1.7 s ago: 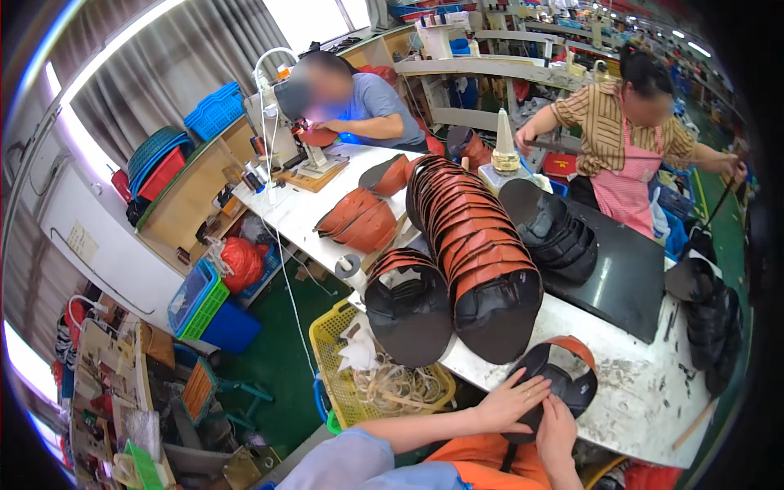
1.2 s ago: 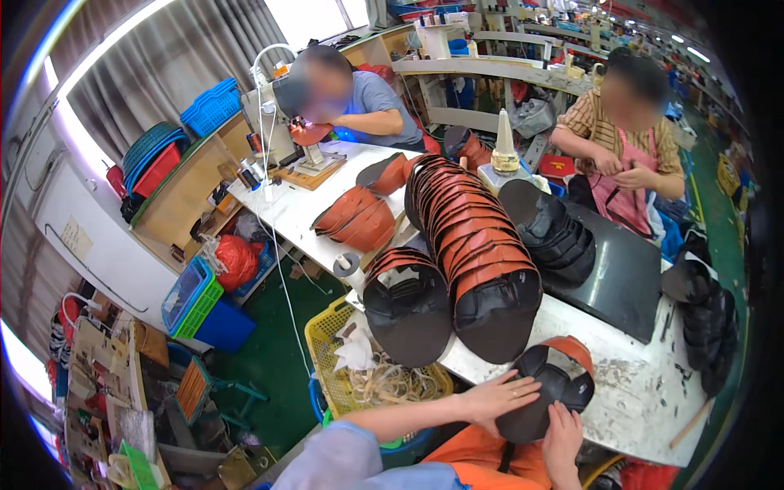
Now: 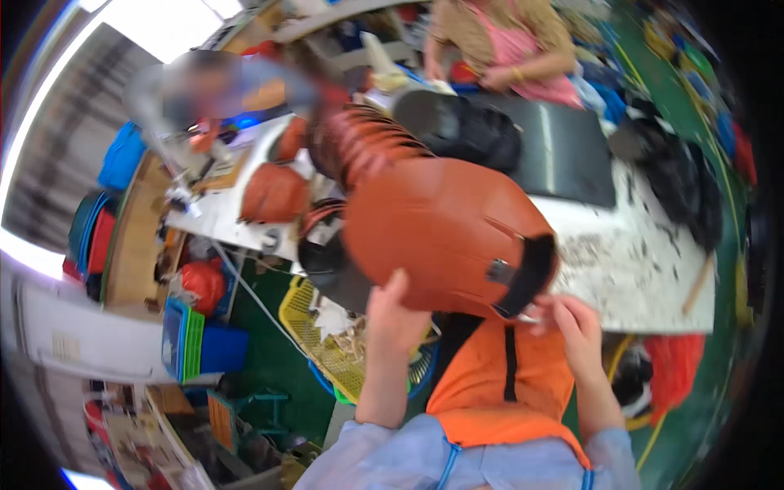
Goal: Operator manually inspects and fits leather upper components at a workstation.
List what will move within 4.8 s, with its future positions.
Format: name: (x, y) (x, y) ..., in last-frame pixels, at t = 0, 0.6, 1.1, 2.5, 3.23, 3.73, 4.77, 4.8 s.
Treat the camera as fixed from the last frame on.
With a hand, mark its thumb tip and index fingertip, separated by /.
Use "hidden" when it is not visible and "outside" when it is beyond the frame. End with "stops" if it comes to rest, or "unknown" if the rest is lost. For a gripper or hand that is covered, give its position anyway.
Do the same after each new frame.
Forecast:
brown leather shoe upper with black lining: (447, 239) (398, 252) (450, 277) (492, 338) (477, 326) (522, 288) (447, 228) (443, 228)
left hand: (398, 275)/(407, 247) (372, 309)/(381, 264) (386, 301)/(367, 254) (462, 319)/(465, 290) (402, 285)/(383, 223) (465, 260)/(461, 233) (395, 218)/(395, 198) (393, 206)/(393, 187)
right hand: (556, 306)/(540, 302) (453, 285)/(452, 258) (479, 282)/(473, 259) (483, 330)/(500, 313) (514, 289)/(510, 273) (560, 247)/(516, 239) (475, 222)/(483, 206) (470, 207)/(478, 186)

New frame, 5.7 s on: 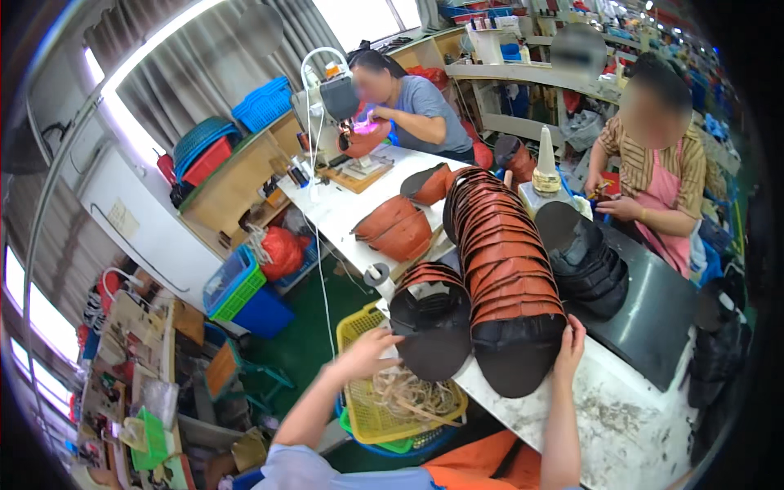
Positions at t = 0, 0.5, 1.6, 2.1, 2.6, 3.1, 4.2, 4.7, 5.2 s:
brown leather shoe upper with black lining: (431, 328) (431, 328) (431, 328) (431, 328) (431, 328) (431, 328) (436, 326) (432, 337) (518, 404)
left hand: (395, 362)/(402, 337) (253, 300)/(274, 296) (469, 336)/(454, 302) (468, 331)/(456, 298) (453, 325)/(438, 309) (441, 319)/(438, 307) (441, 322)/(445, 311) (432, 334)/(437, 326) (519, 401)/(536, 384)
right hand: (568, 328)/(571, 315) (583, 327)/(576, 316) (592, 339)/(577, 329) (580, 329)/(568, 323) (665, 429)/(682, 423) (652, 436)/(658, 428) (618, 443)/(615, 438) (612, 432)/(611, 428) (616, 429)/(616, 423)

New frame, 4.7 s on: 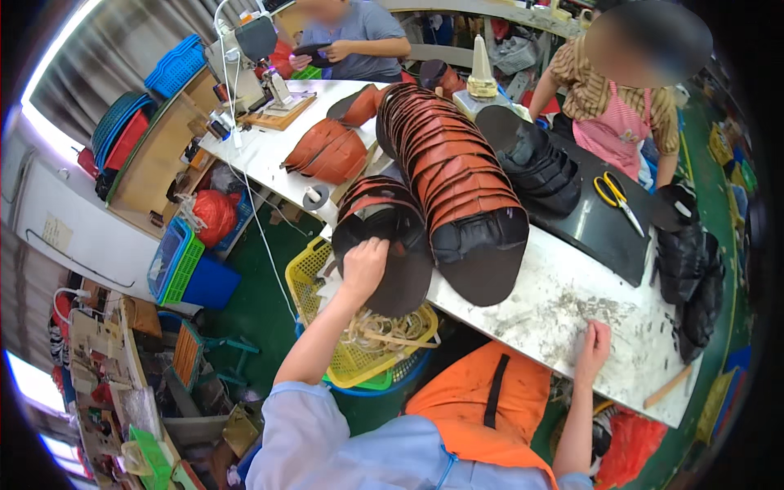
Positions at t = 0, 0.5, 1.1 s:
brown leather shoe upper with black lining: (383, 255) (499, 302) (539, 302)
left hand: (382, 254)/(386, 244) (496, 301)/(511, 279) (531, 340)/(534, 327)
right hand: (593, 328)/(591, 323) (596, 325)/(594, 319) (552, 321)/(546, 317)

